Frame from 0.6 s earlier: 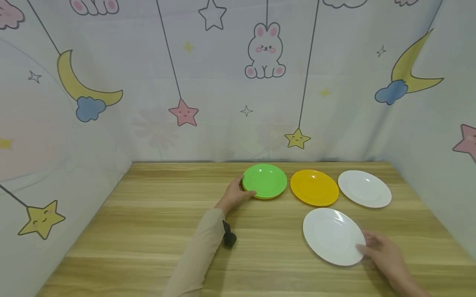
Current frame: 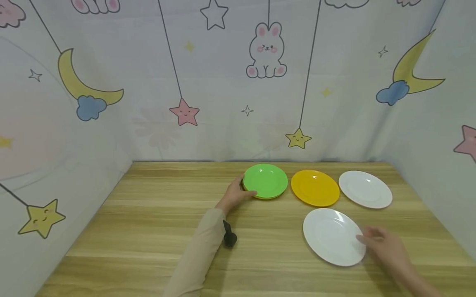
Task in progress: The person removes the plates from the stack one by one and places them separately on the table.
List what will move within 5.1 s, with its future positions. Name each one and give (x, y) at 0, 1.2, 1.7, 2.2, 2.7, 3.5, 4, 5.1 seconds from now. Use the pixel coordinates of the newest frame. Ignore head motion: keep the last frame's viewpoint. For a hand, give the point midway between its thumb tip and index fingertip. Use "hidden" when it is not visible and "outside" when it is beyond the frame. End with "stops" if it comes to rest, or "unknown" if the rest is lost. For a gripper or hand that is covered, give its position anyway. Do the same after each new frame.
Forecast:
right hand: (354, 229) (288, 190) (279, 186) stops

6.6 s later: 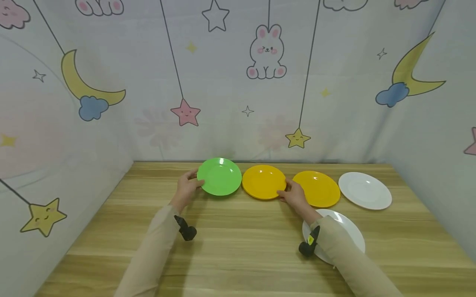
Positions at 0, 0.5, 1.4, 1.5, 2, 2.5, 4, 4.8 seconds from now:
green plate: (219, 177) (215, 181) (216, 183) stops
left hand: (198, 174) (194, 180) (196, 184) (196, 184) (196, 185) (192, 180) (239, 181) (245, 186)

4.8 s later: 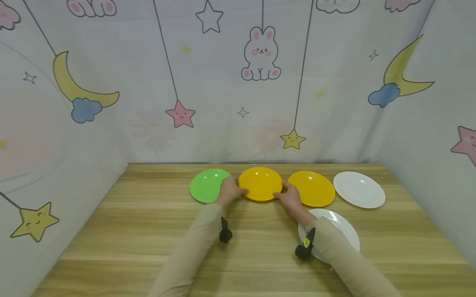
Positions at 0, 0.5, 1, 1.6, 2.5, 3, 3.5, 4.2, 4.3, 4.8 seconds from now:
yellow plate: (260, 184) (261, 184) (260, 185) (260, 184) (250, 180) (236, 176) (220, 175) (196, 175) (194, 176) (177, 175)
left hand: (241, 186) (243, 186) (238, 184) (238, 180) (228, 177) (214, 174) (199, 175) (174, 176) (172, 176) (155, 177)

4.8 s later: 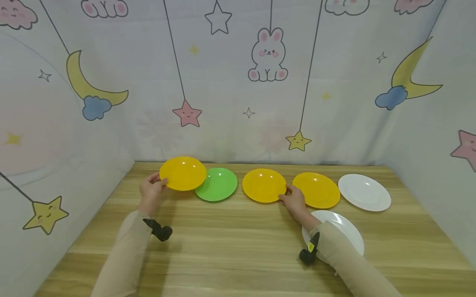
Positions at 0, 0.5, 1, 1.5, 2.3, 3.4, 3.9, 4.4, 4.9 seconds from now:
yellow plate: (183, 173) (173, 179) (168, 182) (170, 185) stops
left hand: (162, 175) (153, 182) (149, 187) (150, 189) (151, 194) stops

